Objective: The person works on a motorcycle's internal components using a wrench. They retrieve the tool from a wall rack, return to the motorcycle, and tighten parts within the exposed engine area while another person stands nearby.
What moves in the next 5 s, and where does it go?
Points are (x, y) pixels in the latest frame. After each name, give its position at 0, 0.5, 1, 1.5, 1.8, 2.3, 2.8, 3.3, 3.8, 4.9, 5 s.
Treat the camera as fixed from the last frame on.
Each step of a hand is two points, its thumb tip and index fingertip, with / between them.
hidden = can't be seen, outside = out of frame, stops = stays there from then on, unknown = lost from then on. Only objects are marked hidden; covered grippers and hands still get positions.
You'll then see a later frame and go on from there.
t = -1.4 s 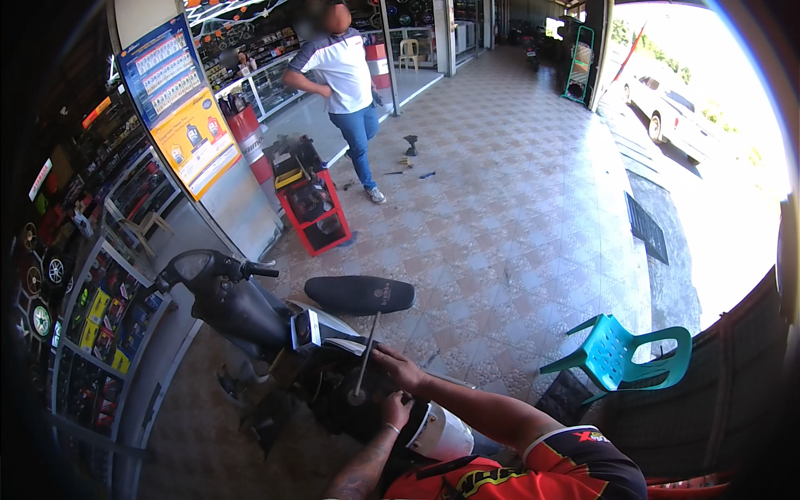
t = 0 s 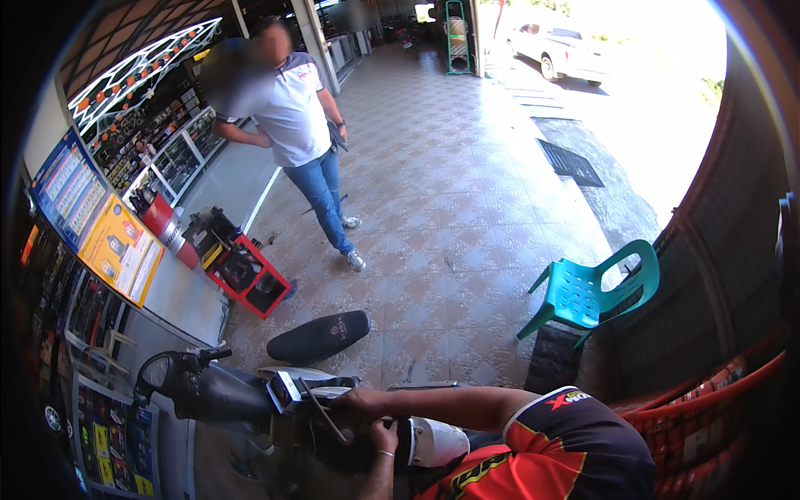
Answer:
metal T-handle socket wrench: (332, 410) (332, 409) (324, 408) (348, 418) (324, 412) (325, 425) (330, 409) (353, 416) (326, 395) (351, 411) (337, 407)
left hand: (397, 421)/(392, 419) (395, 422)/(389, 419) (393, 422)/(385, 417) (395, 421)/(389, 418) (393, 421)/(387, 419) (395, 421)/(380, 411) (395, 416)/(381, 409) (395, 422)/(388, 417) (390, 412)/(379, 406) (399, 422)/(394, 422) (401, 424)/(394, 423)
right hand: (342, 417)/(333, 411) (312, 416)/(309, 414) (315, 424)/(297, 409) (328, 422)/(325, 422) (302, 415)/(307, 420) (317, 433)/(310, 426) (322, 416)/(311, 407) (326, 421)/(321, 417) (304, 395)/(303, 399) (331, 408)/(317, 401) (343, 422)/(325, 416)

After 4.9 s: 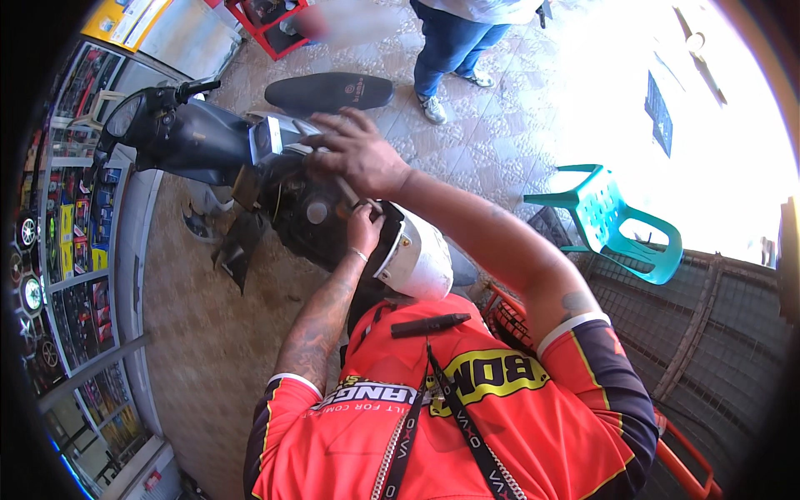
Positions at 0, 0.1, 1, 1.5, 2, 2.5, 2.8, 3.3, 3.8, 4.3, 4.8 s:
metal T-handle socket wrench: (340, 181) (324, 170) (332, 177) (343, 174) (334, 188) (349, 186) (350, 192) (343, 191) (333, 172) (355, 191) (364, 188)
left hand: (384, 215)/(378, 211) (383, 217)/(377, 212) (379, 214)/(373, 207) (377, 212)/(371, 206) (376, 211)/(371, 205) (375, 211)/(370, 206) (376, 211)/(372, 206) (379, 214)/(374, 206) (376, 213)/(367, 199) (379, 198)/(378, 185) (392, 212)/(384, 200)
right hand: (322, 170)/(307, 155) (328, 194)/(307, 179) (317, 185)/(300, 158) (298, 162)/(288, 171) (310, 203)/(293, 191) (316, 191)/(312, 170) (307, 217)/(294, 192) (297, 200)/(298, 186) (304, 180)/(311, 174) (293, 196)/(314, 194) (301, 187)/(326, 173)

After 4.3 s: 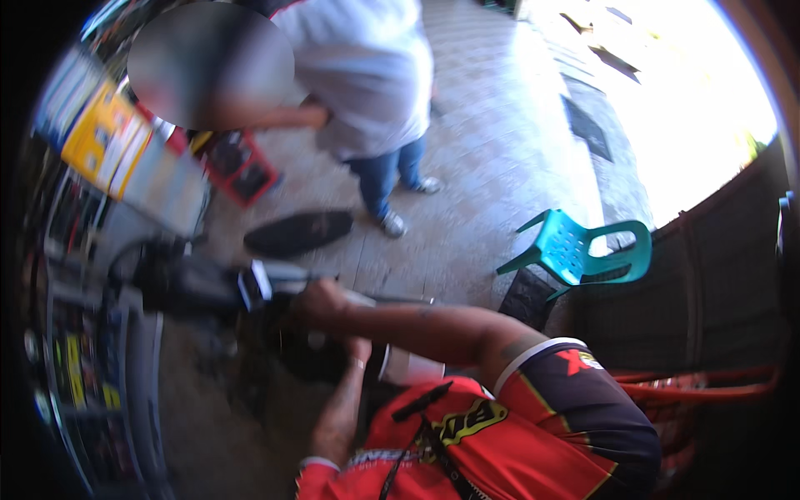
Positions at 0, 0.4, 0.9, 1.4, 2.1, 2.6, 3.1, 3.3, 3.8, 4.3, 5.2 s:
metal T-handle socket wrench: (344, 312) (350, 309) (353, 309) (350, 358) (318, 411) (302, 437) (255, 442) (246, 448) (245, 455) (241, 447) (250, 429)
left hand: (366, 315)/(362, 305) (380, 324)/(370, 316) (381, 327)/(369, 317) (337, 358)/(328, 343) (351, 422)/(352, 407) (327, 433)/(330, 430) (270, 440)/(271, 439) (260, 445)/(261, 444) (259, 451)/(259, 450) (254, 443)/(254, 442) (262, 425)/(262, 424)
right hand: (295, 324)/(311, 321) (299, 316)/(316, 302) (315, 317)/(322, 307) (392, 346)/(392, 353) (382, 396)/(368, 410) (347, 446)/(345, 438) (377, 418)/(382, 407) (369, 409)/(376, 402) (307, 410)/(314, 402) (262, 362)/(267, 358) (246, 331)/(250, 324)

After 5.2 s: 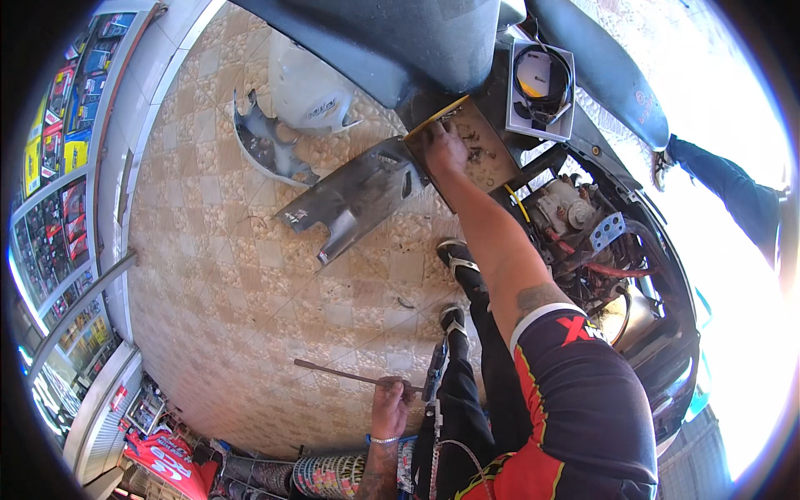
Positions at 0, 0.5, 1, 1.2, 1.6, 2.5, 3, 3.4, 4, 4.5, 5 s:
metal T-handle socket wrench: (362, 379) (366, 377) (363, 372) (356, 376) (382, 485) (430, 492) (444, 488) (444, 483) (447, 470) (429, 453) (447, 473)
left hand: (399, 385)/(398, 381) (400, 384)/(398, 379) (398, 382)/(393, 374) (399, 389)/(393, 379) (424, 491)/(425, 475) (449, 493)/(450, 486) (465, 489)/(466, 482) (466, 484)/(468, 477) (474, 473)/(472, 469) (460, 455)/(462, 451) (477, 476)/(473, 471)
right hand: (424, 137)/(436, 127) (418, 147)/(421, 136) (425, 167)/(428, 162) (411, 301)/(413, 290) outside/(441, 494) (603, 402)/(610, 385) (605, 353)/(603, 342) (600, 345)/(598, 337) (586, 359)/(584, 350) (586, 351)/(582, 343) (576, 347)/(576, 337)

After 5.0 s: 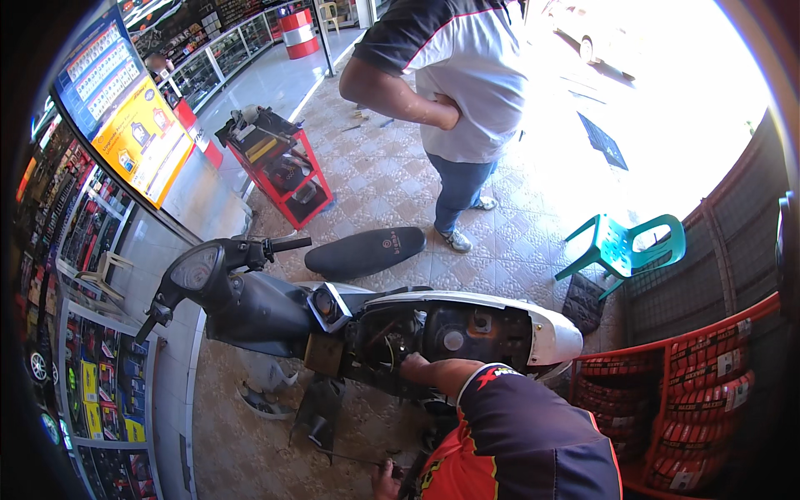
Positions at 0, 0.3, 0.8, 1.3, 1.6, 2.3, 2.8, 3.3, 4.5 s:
metal T-handle socket wrench: (358, 460) (358, 462) (361, 460) (363, 468) (363, 468) (366, 466) (366, 464) (373, 467) (485, 428)
left hand: (388, 462)/(397, 467) (392, 461)/(396, 460) (398, 469)/(394, 456) (402, 471)/(394, 458) (402, 470)/(397, 460) (400, 469)/(404, 465) (402, 469)/(400, 461) (385, 470)/(385, 464) (403, 446)/(399, 442)
right hand: (408, 376)/(409, 373) (408, 377)/(409, 372) (411, 378)/(411, 373) (409, 376)/(408, 371) (408, 375)/(408, 372) (411, 376)/(410, 370) (405, 367)/(402, 358) (417, 489)/(401, 471) (537, 420)/(528, 411)

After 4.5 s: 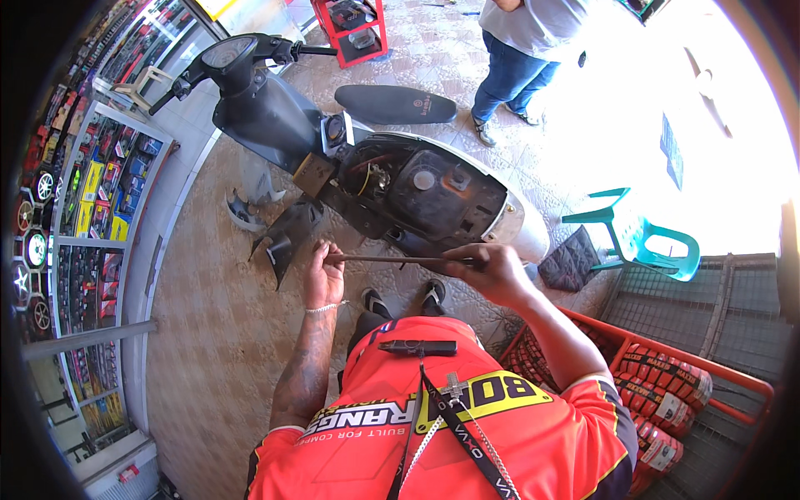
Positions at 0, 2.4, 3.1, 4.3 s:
metal T-handle socket wrench: (402, 260) (441, 173) (448, 162) (446, 150)
left hand: (323, 247)/(322, 242) (399, 156)/(400, 157) (408, 154)/(412, 156) (408, 159)/(413, 155)
right hand: (453, 270)/(450, 258) (484, 187)/(487, 190) (489, 164)/(493, 173) (480, 147)/(484, 139)

